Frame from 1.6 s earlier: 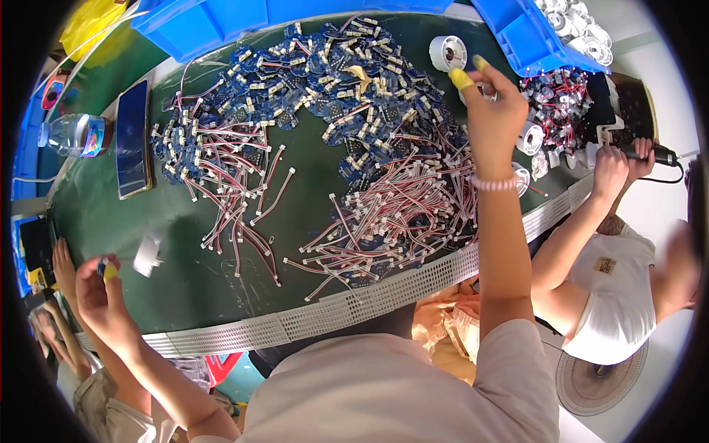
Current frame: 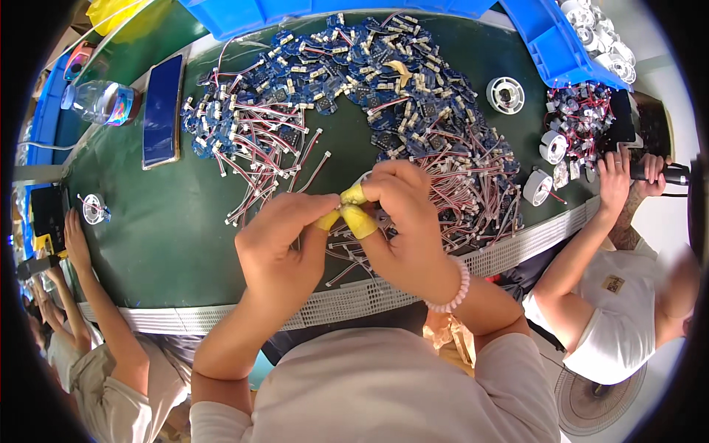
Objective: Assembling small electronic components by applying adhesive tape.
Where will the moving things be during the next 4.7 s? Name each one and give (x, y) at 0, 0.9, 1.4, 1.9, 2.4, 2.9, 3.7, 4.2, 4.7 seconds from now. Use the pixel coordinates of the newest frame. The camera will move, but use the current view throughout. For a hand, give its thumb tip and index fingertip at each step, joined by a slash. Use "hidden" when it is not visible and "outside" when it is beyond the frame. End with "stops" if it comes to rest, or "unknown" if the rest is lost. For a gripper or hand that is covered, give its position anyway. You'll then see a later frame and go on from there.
white round plastic housing: hidden (333, 201) (340, 209) (338, 218) (200, 202) (118, 225) stops
white round plastic housing: hidden hidden hidden (477, 67) (491, 70) (443, 53) (512, 219) (479, 163) (479, 202)
pile of red and white wires: (465, 199) (465, 199) (465, 199) (465, 199) (465, 199) (465, 199) (446, 193) (454, 161) (384, 196)
pile of blue circuit boards: (354, 75) (354, 75) (354, 75) (354, 75) (354, 75) (354, 75) (354, 75) (354, 75) (348, 62)
small blue circuit board: (336, 206) (294, 177) (314, 174) (316, 187) (142, 223) (129, 194) stops
red and white connector wire: hidden hidden (360, 170) (288, 184) (208, 204) (139, 224) stops
left hand: (318, 214)/(332, 199) (294, 193)/(293, 163) (313, 190)/(313, 159) (311, 201)/(313, 177) (146, 231)/(134, 210) (321, 201)/(347, 184) (391, 270)/(420, 221) (412, 239)/(436, 183) (403, 138)/(404, 90)
right hand: (354, 220)/(355, 200) (396, 110)/(380, 100) (344, 188)/(340, 173) (340, 201)/(338, 186) (459, 53)/(473, 51) (481, 57)/(481, 40) (545, 223)/(547, 205) (490, 162)/(485, 148) (488, 213)/(484, 192)

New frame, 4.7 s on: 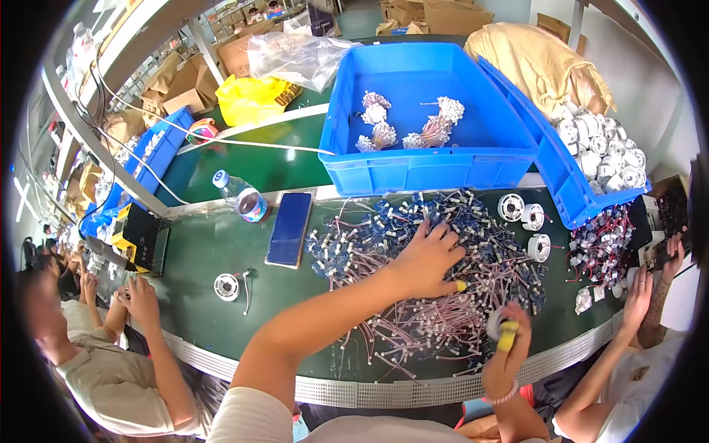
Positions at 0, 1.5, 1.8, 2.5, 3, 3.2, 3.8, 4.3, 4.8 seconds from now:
white round plastic housing: (497, 324) (468, 331) (453, 336) (419, 347) (420, 344) hidden hidden hidden hidden
pile of blue circuit boards: (427, 233) (414, 251) stops
small blue circuit board: hidden hidden (397, 331) hidden hidden hidden (380, 315) (379, 315) (385, 324)
left hand: (456, 285)/(461, 252) (416, 322)/(420, 311) (392, 342)/(398, 323) (392, 346)/(405, 330) (402, 334)/(411, 320) (404, 332)/(410, 320) (378, 324)/(382, 310) (374, 322)/(378, 309) (380, 328)/(385, 319)
right hand: (507, 333)/(505, 319) (491, 325)/(490, 314) (418, 337)/(418, 326) (417, 339)/(418, 333) (426, 335)/(428, 328) (423, 328)/(425, 322) (394, 324)/(393, 313) (406, 326)/(398, 318) (409, 330)/(396, 325)

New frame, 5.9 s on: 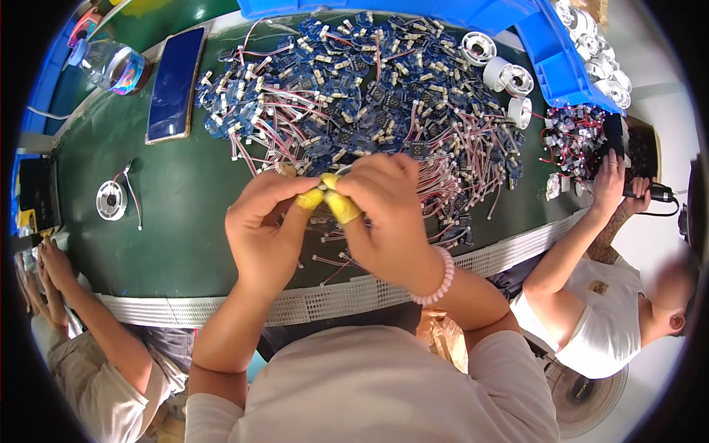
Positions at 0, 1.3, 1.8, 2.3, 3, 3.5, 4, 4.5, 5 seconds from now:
small blue circuit board: (319, 187) (305, 173) (300, 173) (298, 173) (313, 186) (313, 181) (312, 189) (310, 183) hidden
red and white connector wire: hidden (388, 98) (408, 116) (425, 130) hidden hidden hidden hidden hidden
red and white connector wire: hidden hidden hidden hidden hidden (378, 162) (367, 153) (329, 177) hidden
left hand: (312, 198)/(317, 180) (301, 186)/(300, 164) (300, 186)/(298, 160) (299, 187)/(294, 160) (312, 200)/(311, 177) (311, 196)/(309, 171) (315, 206)/(310, 179) (311, 196)/(307, 170) (350, 214)/(353, 202)
right hand: (343, 204)/(334, 189) (403, 113)/(404, 97) (415, 130)/(410, 108) (444, 114)/(429, 99) (336, 46)/(334, 45) (390, 171)/(391, 157) (378, 158)/(367, 143) (342, 190)/(337, 164) (387, 188)/(380, 172)

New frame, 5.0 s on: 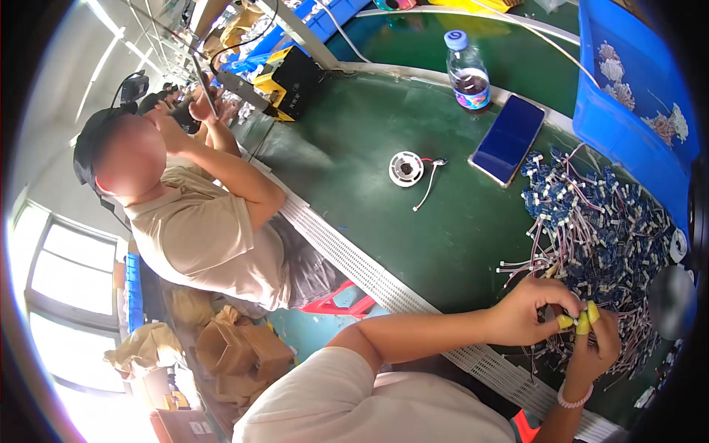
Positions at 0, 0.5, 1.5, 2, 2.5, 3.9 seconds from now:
white round plastic housing: (557, 316) (560, 321) (479, 263) (388, 172) stops
white round plastic housing: (677, 275) (677, 275) (677, 275) (679, 277) (619, 327) (567, 330)
left hand: (562, 321)/(573, 314) (564, 314)/(579, 303) (440, 237)/(445, 221) (519, 263)/(540, 252) (566, 279)/(581, 269) (560, 306)/(575, 299)
right hand: (584, 320)/(589, 307) (581, 318)/(588, 312) (668, 313)/(673, 314) unknown

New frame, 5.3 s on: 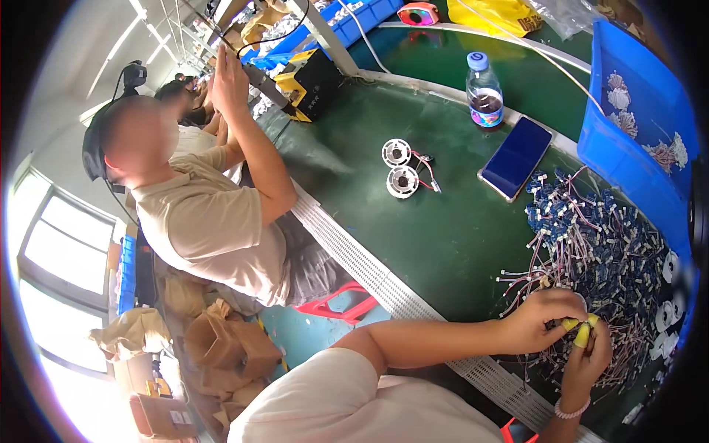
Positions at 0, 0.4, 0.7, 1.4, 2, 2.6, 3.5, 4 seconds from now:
white round plastic housing: hidden hidden hidden (507, 223) (431, 192) stops
white round plastic housing: hidden hidden hidden hidden (647, 331) (603, 320) (593, 324) (593, 328)
left hand: (571, 325)/(585, 316) (565, 330)/(581, 325) (562, 335)/(578, 336) (471, 213)/(478, 200) (516, 270)/(539, 252) (550, 296)/(563, 287) (552, 316)/(573, 304) (557, 323)/(571, 318)
right hand: (587, 329)/(590, 321) (579, 335)/(585, 333) (574, 341)/(580, 338) unknown

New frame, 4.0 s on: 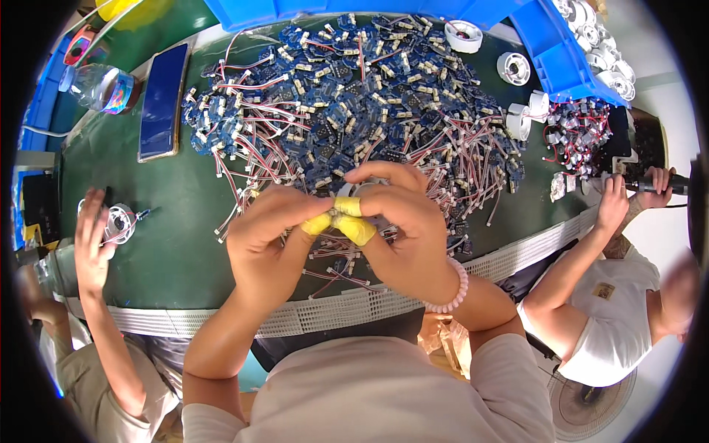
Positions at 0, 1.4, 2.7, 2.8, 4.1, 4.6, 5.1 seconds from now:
white round plastic housing: (354, 197) (334, 210) (320, 256) (300, 247) (93, 246) stops
white round plastic housing: (463, 35) (463, 35) (463, 35) (463, 35) (367, 191) (338, 171) (342, 203)
small blue circuit board: (330, 212) (302, 199) (301, 221) (276, 211) hidden hidden hidden
left hand: (319, 217)/(327, 200) (304, 205)/(308, 188) (290, 225)/(298, 207) (276, 229)/(279, 209) (307, 199)/(310, 171) (299, 206)/(304, 191) (303, 184)/(305, 164)
right hand: (346, 223)/(347, 213) (437, 163)/(450, 151) (322, 226)/(329, 216) (311, 208)/(310, 192) (341, 194)/(340, 176) (334, 206)/(331, 193) (448, 129)/(451, 117)

